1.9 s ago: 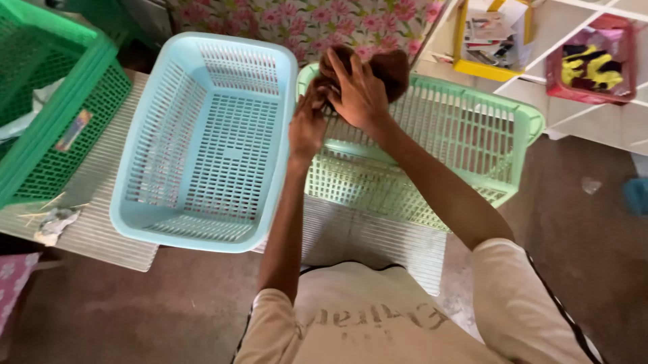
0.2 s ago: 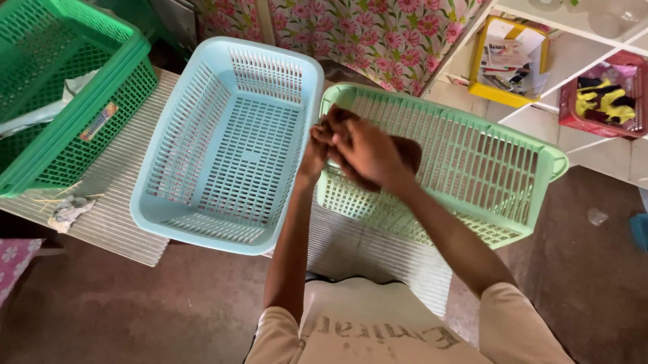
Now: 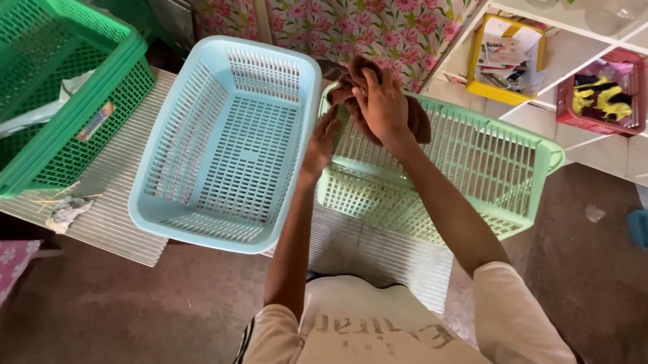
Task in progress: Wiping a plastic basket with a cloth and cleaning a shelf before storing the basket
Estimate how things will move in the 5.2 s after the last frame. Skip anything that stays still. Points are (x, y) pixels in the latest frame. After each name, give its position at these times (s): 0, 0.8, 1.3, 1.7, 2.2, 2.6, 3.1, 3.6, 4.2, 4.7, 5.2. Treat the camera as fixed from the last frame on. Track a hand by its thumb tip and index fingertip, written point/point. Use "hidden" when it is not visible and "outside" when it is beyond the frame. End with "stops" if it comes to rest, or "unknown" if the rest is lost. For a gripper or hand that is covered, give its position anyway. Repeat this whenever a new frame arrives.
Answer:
light green plastic basket: (435, 167) (435, 160) (436, 166) (424, 143) (437, 163) (435, 156) (435, 159) (431, 155) (436, 160) (432, 155) (429, 156)
brown cloth: (380, 101) (386, 102) (390, 147) (409, 87) (410, 140) (433, 91) (416, 160) (451, 106) (478, 109) (481, 123) (468, 170)
left hand: (339, 123)/(338, 108) (346, 114)/(346, 96) (345, 126)/(343, 105) (352, 114)/(349, 82) (371, 113)/(374, 81) (390, 105)/(386, 86) (384, 111)/(387, 87) (403, 109)/(404, 84) (405, 109)/(410, 86) (448, 109)/(452, 80) (457, 124)/(452, 83)
right hand: (355, 89)/(365, 73) (357, 94)/(369, 78) (359, 132)/(373, 123) (386, 80)/(398, 58) (376, 137)/(391, 114) (413, 82)/(431, 59) (387, 146)/(402, 134) (417, 110)/(439, 84) (456, 111)/(491, 86) (456, 128)/(468, 106) (474, 168)/(488, 153)

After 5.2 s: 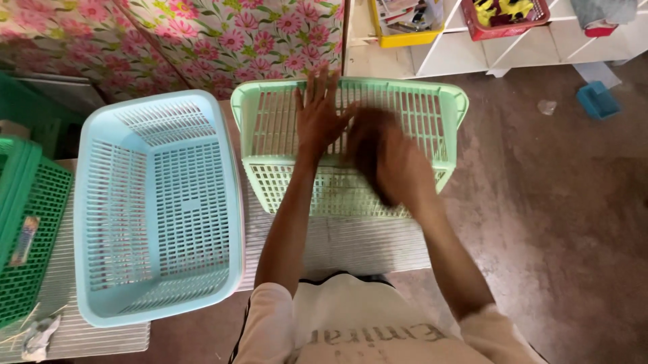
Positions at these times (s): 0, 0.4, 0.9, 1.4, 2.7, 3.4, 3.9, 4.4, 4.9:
light green plastic basket: (347, 144) (350, 139) (348, 141) (349, 146) (339, 165) (338, 166) (343, 168) (336, 159) (382, 124)
brown cloth: (375, 150) (387, 91) (397, 116) (401, 139) (442, 120) (443, 201) (445, 212) (432, 212) (495, 183)
left hand: (358, 104)/(336, 69) (350, 102)/(331, 72) (350, 100)/(333, 74) (348, 96)/(330, 73) (422, 123)/(419, 95) (409, 124)/(413, 96) (449, 164)/(428, 122) (456, 163)/(464, 140) (455, 146)/(457, 74)
right hand: (378, 145)/(385, 127) (363, 105)/(370, 78) (392, 110)/(395, 91) (401, 128)/(403, 118) (437, 116)/(449, 91) (437, 198)/(457, 174) (461, 194)/(476, 186) (440, 195)/(438, 198) (492, 177)/(501, 167)

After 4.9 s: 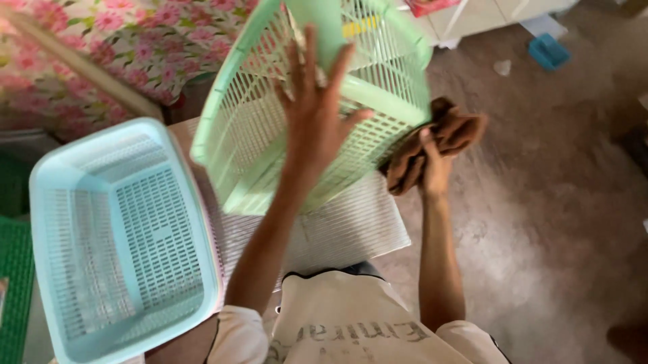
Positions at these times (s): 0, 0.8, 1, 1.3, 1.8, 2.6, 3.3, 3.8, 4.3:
light green plastic basket: (309, 111) (233, 111) (230, 122) (230, 128) (222, 133) (211, 128) (217, 115) (240, 115) (237, 118)
brown cloth: (433, 142) (335, 39) (250, 32) (250, 82) (232, 74) (189, 42) outside (281, 58) (291, 56)
left hand: (377, 115)/(352, 46) (240, 141)/(183, 104) (237, 156)/(187, 112) (242, 149)/(150, 94) (234, 146)/(173, 106) (217, 140)/(149, 87) (215, 126)/(180, 88) (263, 110)/(207, 49) (258, 118)/(213, 72)
right hand: (427, 137)/(437, 125) (303, 53)/outside (236, 48)/outside (252, 109)/(208, 76) (214, 95)/(187, 58) (163, 77)/(137, 37) (221, 22)/outside (264, 88)/(248, 53) (263, 74)/(262, 36)

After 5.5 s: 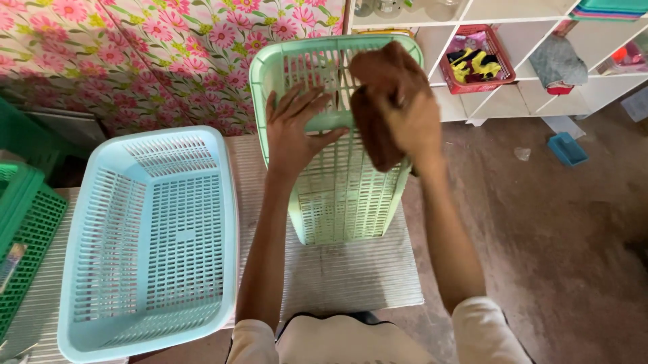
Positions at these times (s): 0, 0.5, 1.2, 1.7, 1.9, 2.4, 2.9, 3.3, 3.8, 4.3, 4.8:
light green plastic basket: (337, 140) (350, 135) (333, 210) (333, 222) stops
brown cloth: (387, 101) (426, 177) (386, 217) (370, 198) (365, 193) (375, 185) (330, 220) (333, 208) (335, 159) (339, 211) (332, 129)
left hand: (345, 129)/(330, 95) (315, 184)/(284, 157) (299, 198)/(282, 196) (341, 196)/(332, 185) (331, 188)/(323, 180) (333, 241)/(318, 216) (290, 193)/(303, 195) (262, 179)/(280, 172) (306, 182)/(299, 168) (308, 242)/(295, 230) (278, 139)/(273, 120)
right hand: (378, 94)/(394, 61) (403, 180)/(414, 176) (377, 209)/(387, 208) (363, 188)/(371, 191) (375, 179)/(382, 184) (419, 148)/(398, 152) (376, 212)/(368, 224) (384, 181)/(381, 179) (405, 184)/(402, 184) (374, 219)/(380, 211) (399, 127)/(403, 119)

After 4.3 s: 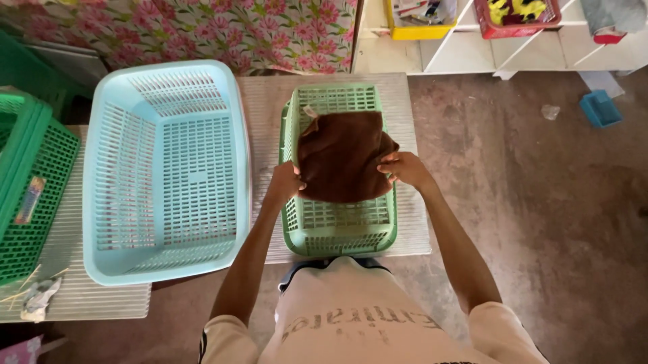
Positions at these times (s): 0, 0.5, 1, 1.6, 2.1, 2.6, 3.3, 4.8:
light green plastic basket: (337, 170) (337, 170) (337, 170) (320, 161) (328, 165) (328, 161) (323, 160) (318, 170)
brown cloth: (343, 158) (341, 62) (333, 149) (325, 120) (320, 111) (327, 142) (334, 118) (303, 99)
left hand: (309, 187)/(297, 175) (279, 70)/(274, 46) (305, 171)/(300, 155) (300, 168)/(281, 157) (297, 172)/(289, 156) (295, 176)/(287, 158) (294, 171)/(288, 155) (287, 174)/(280, 158)
right hand: (379, 169)/(386, 161) (419, 65)/(425, 54) (345, 176)/(347, 158) (300, 120)/(299, 101) (290, 120)/(300, 97) (316, 171)/(308, 155) (296, 125)/(300, 108) (287, 88)/(289, 72)

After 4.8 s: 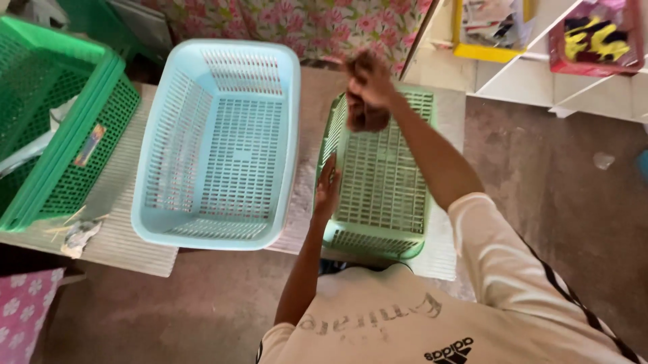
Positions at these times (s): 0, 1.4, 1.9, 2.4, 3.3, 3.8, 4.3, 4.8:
light green plastic basket: (377, 172) (381, 171) (379, 164) (382, 171) (381, 169) (386, 167) (386, 163) (390, 164)
brown cloth: (367, 96) (365, 101) (356, 123) (358, 202) (356, 150) (375, 178) (405, 107) (399, 156)
left hand: (339, 169)/(334, 152) (337, 164)/(334, 149) (339, 160)/(336, 147) (331, 167)/(339, 153) (340, 148)/(338, 131) (344, 134)/(351, 125) (374, 122)/(375, 99) (364, 126)/(371, 100)
right hand: (354, 83)/(359, 67) (350, 107)/(357, 66) (356, 131)/(345, 113) (367, 199)/(350, 193) (349, 182)/(352, 157) (380, 184)/(384, 154) (386, 105)/(399, 78) (390, 160)/(391, 148)

